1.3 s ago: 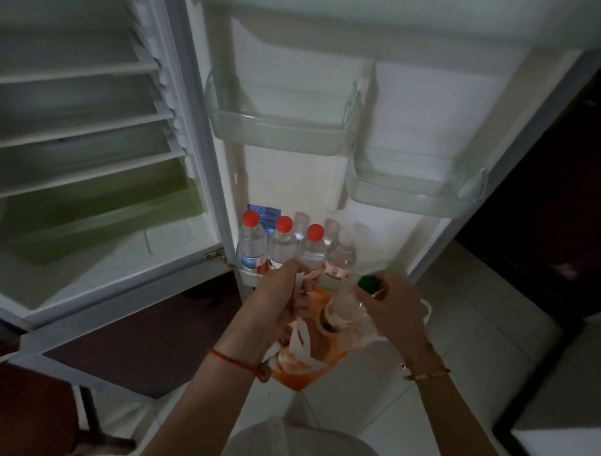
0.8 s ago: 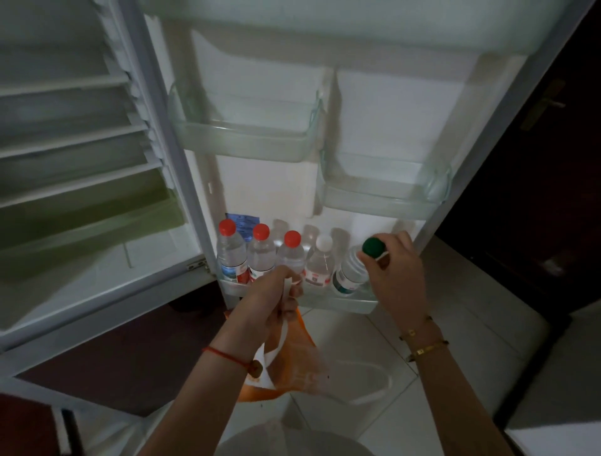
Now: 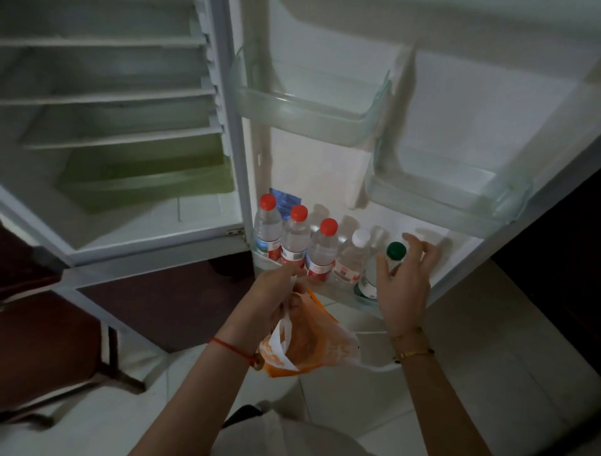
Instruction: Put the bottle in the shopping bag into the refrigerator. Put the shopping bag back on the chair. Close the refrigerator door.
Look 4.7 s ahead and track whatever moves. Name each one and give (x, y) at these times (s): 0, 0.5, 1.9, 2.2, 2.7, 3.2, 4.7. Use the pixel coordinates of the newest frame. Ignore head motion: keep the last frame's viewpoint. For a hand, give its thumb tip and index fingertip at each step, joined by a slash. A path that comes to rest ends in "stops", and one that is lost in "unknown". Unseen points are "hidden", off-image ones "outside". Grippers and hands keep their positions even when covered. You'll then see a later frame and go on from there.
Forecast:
orange shopping bag: (308, 337) (257, 331) (32, 335) (39, 319) (26, 308) (33, 311) (33, 311)
left hand: (300, 268)/(311, 278) (215, 276)/(230, 273) outside outside outside outside/(8, 254) (459, 384)/(473, 341)
right hand: (378, 252)/(399, 239) (287, 267)/(286, 271) (60, 267)/(57, 268) (58, 265)/(56, 266) (58, 270)/(55, 269) (122, 296)/(120, 291) (562, 396)/(558, 384)

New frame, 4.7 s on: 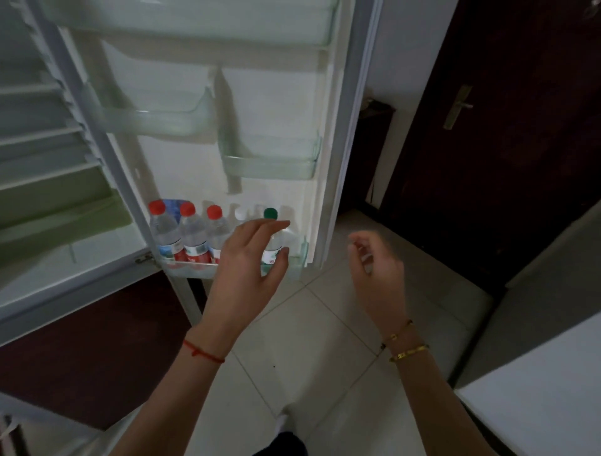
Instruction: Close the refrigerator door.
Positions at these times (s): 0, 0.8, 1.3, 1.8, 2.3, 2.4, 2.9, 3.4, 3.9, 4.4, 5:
upper refrigerator door: (216, 118) (216, 118) (212, 101) (214, 117) (225, 150) (215, 155) (144, 170) (17, 169) outside outside outside
left hand: (284, 250)/(286, 224) (316, 180)/(314, 156) (317, 187)/(310, 162) (336, 217)/(320, 180) (352, 272)/(339, 227) (346, 282)/(333, 236) (285, 338)/(246, 295) (123, 429)/(13, 403) outside outside outside
right hand: (353, 246)/(350, 240) (353, 156)/(358, 145) (351, 145)/(352, 141) (365, 169)/(357, 156) (374, 225)/(357, 211) (370, 234)/(353, 219) (291, 300)/(269, 249) (128, 390)/(80, 334) outside outside outside

